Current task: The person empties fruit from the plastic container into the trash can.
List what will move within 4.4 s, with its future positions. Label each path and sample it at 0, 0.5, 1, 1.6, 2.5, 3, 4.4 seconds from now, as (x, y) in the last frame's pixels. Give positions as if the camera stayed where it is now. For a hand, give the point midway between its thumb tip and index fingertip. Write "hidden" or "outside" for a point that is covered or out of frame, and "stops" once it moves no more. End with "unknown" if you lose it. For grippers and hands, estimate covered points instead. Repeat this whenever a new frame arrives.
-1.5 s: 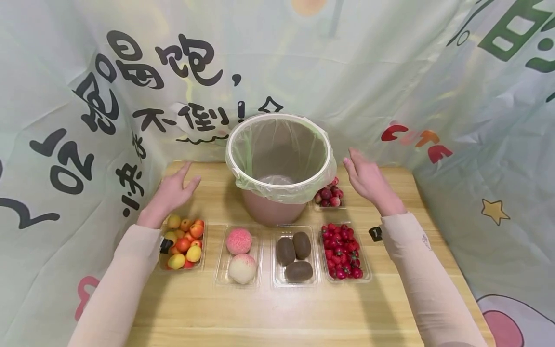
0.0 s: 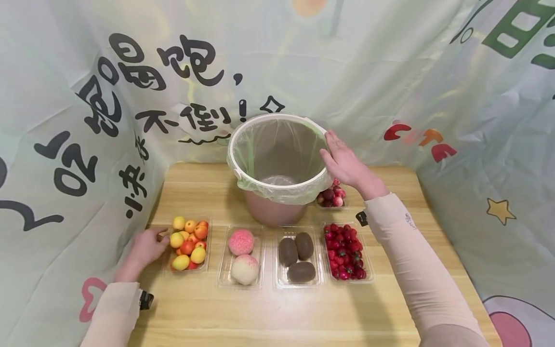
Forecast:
clear plastic container: (188, 245) (190, 244) (188, 236) (183, 199) (210, 136) (242, 124) (267, 127)
pile of small yellow and orange fruits: (189, 243) (191, 242) (188, 234) (183, 194) (209, 133) (240, 122) (267, 127)
left hand: (170, 234) (177, 238) (172, 231) (166, 190) (192, 130) (223, 119) (249, 116)

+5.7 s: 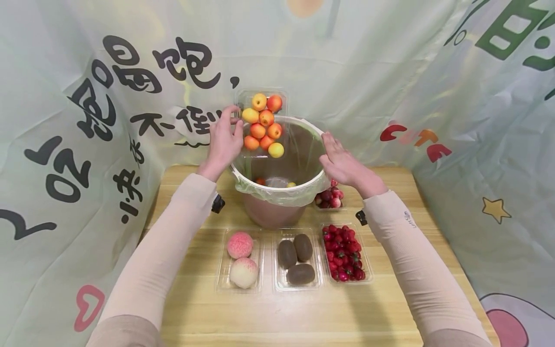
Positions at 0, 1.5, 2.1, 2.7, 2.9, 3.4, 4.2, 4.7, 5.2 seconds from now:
clear plastic container: (264, 123) (262, 121) (260, 120) (260, 118) (260, 118) (260, 117) (259, 116) (255, 114) (237, 99)
pile of small yellow and orange fruits: (264, 126) (264, 159) (279, 183) stops
left hand: (245, 114) (242, 113) (241, 112) (241, 111) (241, 111) (240, 111) (240, 113) (237, 110) (219, 97)

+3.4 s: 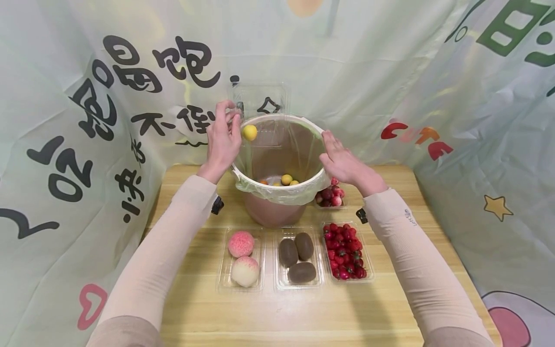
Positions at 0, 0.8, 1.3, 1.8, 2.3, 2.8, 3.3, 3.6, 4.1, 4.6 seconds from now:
clear plastic container: (260, 116) (259, 115) (255, 113) (237, 98) (198, 94) (185, 140) (180, 171) (181, 182) (186, 210) (189, 228)
left hand: (240, 110) (240, 112) (237, 109) (219, 96) (181, 94) (157, 131) (157, 165) (162, 178) (169, 202) (173, 220)

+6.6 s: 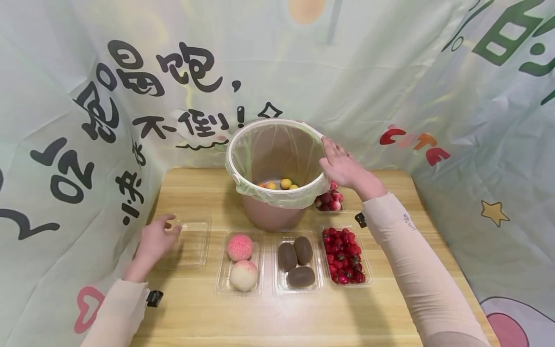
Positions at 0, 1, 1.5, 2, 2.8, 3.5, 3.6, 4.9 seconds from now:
clear plastic container: (242, 264) (242, 264) (242, 264) (242, 264) (241, 263) (229, 253) (226, 250) (214, 228)
pink peach: (240, 248) (240, 248) (240, 248) (241, 248) (239, 247) (229, 234) (226, 231) (218, 205)
cream peach with pink blush: (244, 276) (244, 276) (244, 276) (244, 276) (244, 275) (233, 265) (230, 262) (209, 243)
left hand: (180, 222) (222, 241) (229, 247) (231, 250) (228, 253) (216, 240) (215, 236) (204, 209)

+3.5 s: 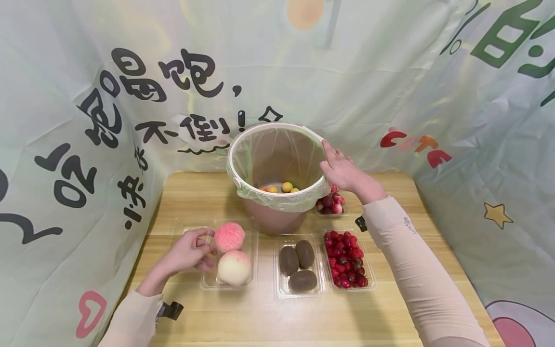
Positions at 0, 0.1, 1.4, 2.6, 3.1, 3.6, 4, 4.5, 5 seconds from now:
clear plastic container: (230, 256) (227, 253) (215, 232) (247, 165) (260, 151) (265, 139) (261, 132) (257, 127) (256, 125)
pink peach: (230, 237) (227, 234) (219, 208) (239, 148) (247, 130) (254, 125) (252, 120) (249, 115) (250, 113)
cream peach with pink blush: (234, 268) (232, 265) (210, 246) (242, 179) (255, 161) (262, 157) (261, 151) (258, 144) (258, 141)
left hand: (218, 243) (216, 240) (205, 212) (228, 159) (239, 139) (243, 130) (241, 124) (237, 119) (236, 115)

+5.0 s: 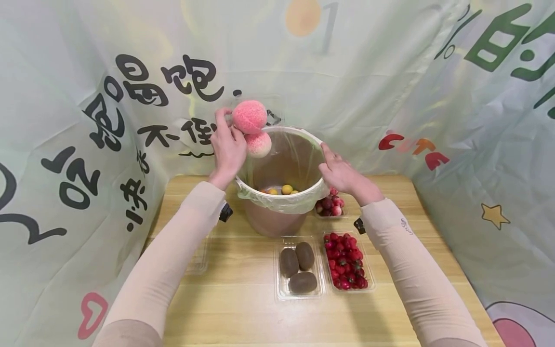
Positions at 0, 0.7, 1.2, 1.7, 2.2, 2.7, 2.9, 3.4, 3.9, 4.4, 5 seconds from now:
clear plastic container: (256, 128) (255, 128) (249, 125) (235, 123) (212, 155) (211, 183) (213, 192) (216, 214) (222, 234) (232, 248) (235, 252)
left hand: (237, 119) (235, 118) (230, 115) (222, 123) (195, 150) (193, 175) (197, 182) (203, 201) (209, 224) (220, 241) (222, 246)

